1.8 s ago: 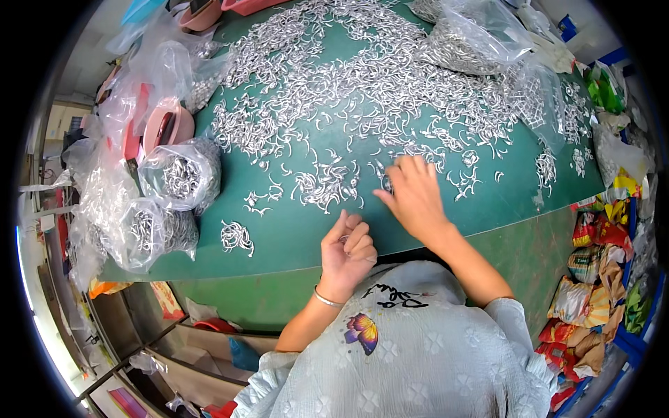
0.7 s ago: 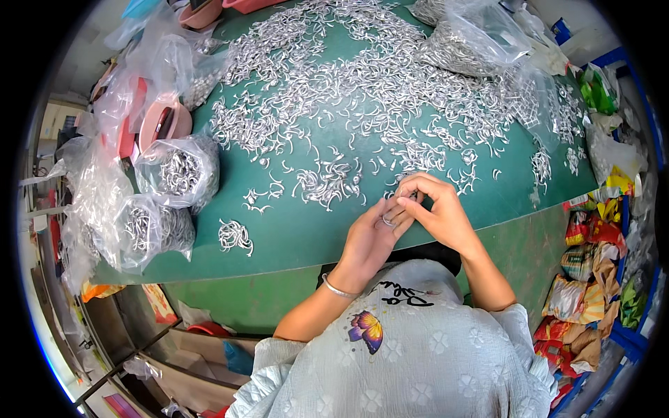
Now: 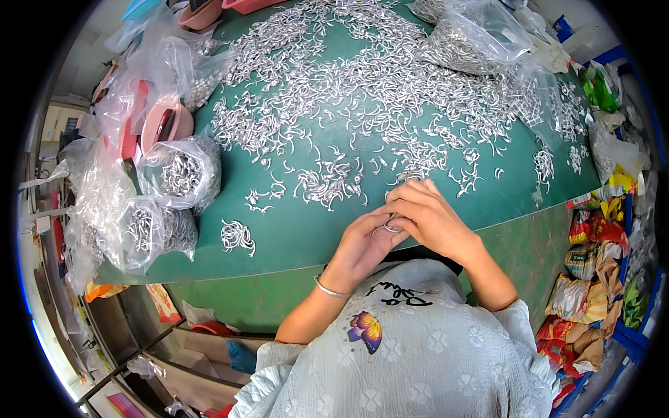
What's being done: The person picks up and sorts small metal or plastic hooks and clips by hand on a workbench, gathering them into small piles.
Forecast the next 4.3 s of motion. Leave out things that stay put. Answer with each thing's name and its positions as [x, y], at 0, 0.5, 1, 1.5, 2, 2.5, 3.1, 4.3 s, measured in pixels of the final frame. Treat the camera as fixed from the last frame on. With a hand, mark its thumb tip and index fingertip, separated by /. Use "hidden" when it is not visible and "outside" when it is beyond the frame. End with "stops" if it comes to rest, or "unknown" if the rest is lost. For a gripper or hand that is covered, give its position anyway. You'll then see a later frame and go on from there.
bunch of small silver hooks: [391, 228] [381, 208] [369, 186] hidden hidden hidden hidden [355, 211]
left hand: [385, 214]/[405, 200] [406, 174]/[401, 167] [374, 171]/[376, 169] [401, 155]/[394, 147] [386, 161]/[383, 154] [379, 163]/[376, 155] [371, 171]/[371, 176] [353, 183]/[362, 181]
right hand: [395, 226]/[388, 211] [473, 171]/[462, 166] [411, 157]/[421, 158] [463, 144]/[454, 141] [409, 145]/[420, 147] [455, 137]/[447, 138] [411, 161]/[412, 153] [410, 181]/[414, 167]

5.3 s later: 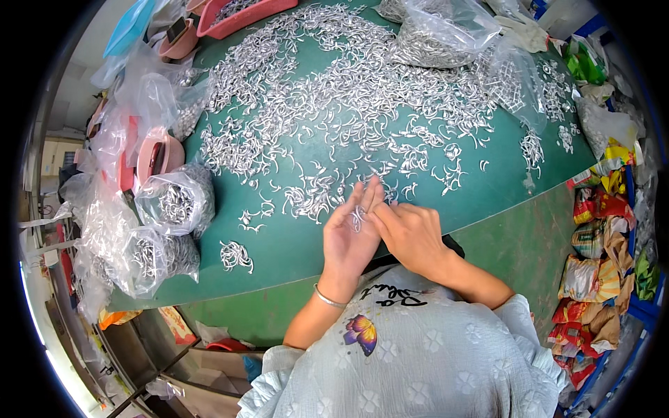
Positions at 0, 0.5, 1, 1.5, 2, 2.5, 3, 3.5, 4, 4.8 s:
bunch of small silver hooks: [358, 218] [361, 221] [363, 223] [366, 226] [341, 216] [358, 224] [355, 242] [351, 242] [345, 248] [344, 255]
left hand: [348, 200]/[360, 182] [369, 201]/[376, 198] [383, 233]/[376, 224] [359, 207]/[371, 207] [355, 197]/[364, 214] [353, 199]/[372, 202] [357, 218]/[371, 214] [344, 215]/[361, 214] [343, 224]/[356, 226] [344, 229]/[358, 230]
right hand: [373, 219]/[383, 220] [436, 147]/[442, 145] [428, 158]/[425, 166] [385, 215]/[384, 210] [383, 182]/[383, 173] [392, 193]/[395, 190] [393, 180]/[392, 181] [384, 179]/[388, 174] [381, 190]/[385, 183] [392, 185]/[393, 174]

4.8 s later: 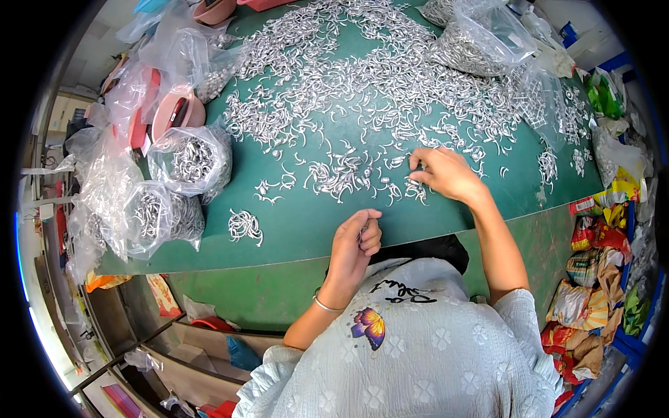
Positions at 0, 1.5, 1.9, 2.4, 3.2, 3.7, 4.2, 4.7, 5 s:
bunch of small silver hooks: [361, 238] [372, 216] hidden hidden [371, 183] hidden hidden hidden [367, 177]
small pile of silver hooks: [403, 189] [403, 189] [403, 189] [403, 189] [403, 189] [403, 189] [408, 176] [428, 171] [428, 171]
left hand: [365, 212]/[379, 215] [389, 209]/[388, 203] [396, 193]/[389, 186] [399, 178]/[401, 167] [365, 165]/[375, 173] [390, 141]/[384, 133] [388, 162]/[384, 152] [379, 176]/[376, 163] [385, 174]/[382, 166]
right hand: [415, 177]/[418, 167] [437, 161]/[429, 175] [510, 159]/[499, 171] [437, 190]/[439, 193] [407, 161]/[412, 155] [454, 122]/[448, 125] [408, 153]/[411, 147] [418, 140]/[422, 129] [422, 131]/[422, 129]

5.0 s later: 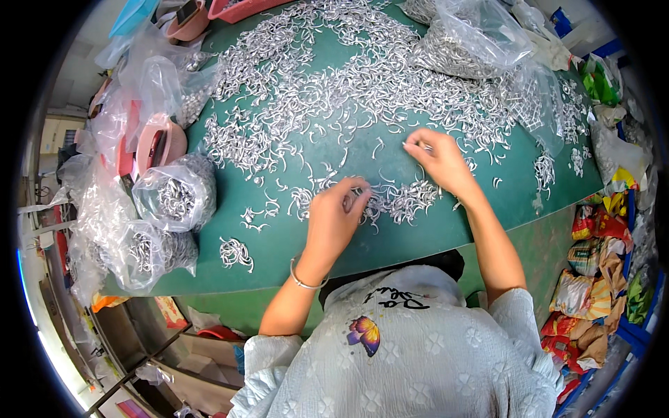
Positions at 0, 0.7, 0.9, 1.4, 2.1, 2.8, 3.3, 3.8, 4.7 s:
bunch of small silver hooks: [350, 200] hidden hidden hidden hidden hidden hidden hidden [361, 212]
left hand: [369, 195]/[366, 186] [376, 197]/[388, 213] [384, 204]/[395, 220] [387, 202]/[400, 215] [384, 206]/[396, 219] [380, 210]/[393, 222] [378, 214]/[391, 226] [370, 219]/[383, 229] [376, 205]/[377, 200]
right hand: [407, 144]/[407, 141] [456, 148]/[444, 159] [420, 162]/[428, 162] [412, 139]/[424, 139] [397, 122]/[402, 126] [393, 138]/[403, 130] [420, 115]/[411, 123] [456, 136]/[446, 147] [422, 165]/[426, 162]

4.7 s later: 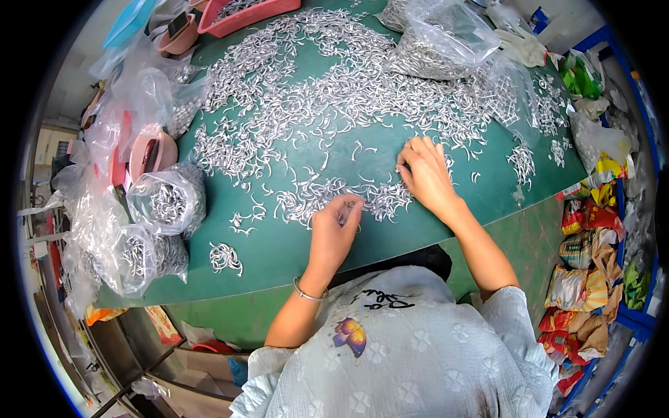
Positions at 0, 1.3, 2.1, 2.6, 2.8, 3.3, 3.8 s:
bunch of small silver hooks: [344, 213] hidden hidden hidden [322, 174] [324, 209] [332, 224]
left hand: [358, 205]/[359, 201] [356, 153]/[343, 150] [334, 169]/[342, 177] [358, 182]/[352, 177] [345, 172]/[344, 175] [324, 179]/[338, 192] [327, 191]/[350, 205]
right hand: [401, 166]/[405, 162] [393, 149]/[400, 145] [370, 189]/[374, 181] [389, 178]/[385, 173] [388, 170]/[385, 169] [358, 179]/[360, 171] [348, 203]/[348, 193]

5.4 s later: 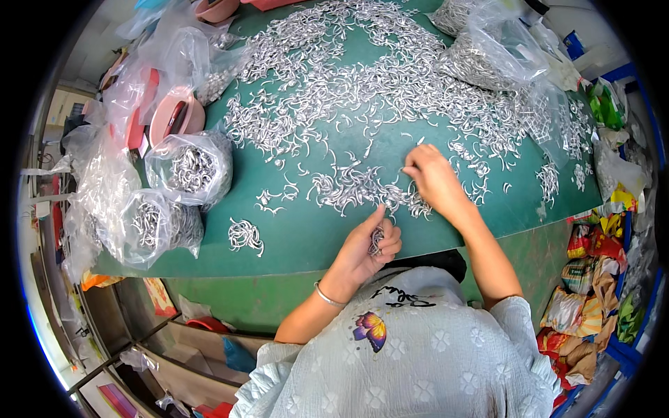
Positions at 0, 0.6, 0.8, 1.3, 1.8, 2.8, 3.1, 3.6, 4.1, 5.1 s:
left hand: [380, 207]/[387, 232] [385, 214]/[383, 238] [384, 214]/[380, 240] [380, 214]/[377, 238] [381, 218]/[380, 239] [388, 215]/[406, 212] [383, 211]/[405, 212] [387, 217]/[406, 219] [394, 219]/[411, 225] [395, 217]/[411, 221]
right hand: [406, 171]/[408, 165] [419, 183]/[416, 173] [418, 182]/[418, 176] [423, 164]/[417, 157] [395, 178]/[397, 174] [397, 177]/[398, 173] [429, 169]/[418, 175] [424, 183]/[430, 173] [422, 179]/[429, 174] [439, 171]/[438, 174]

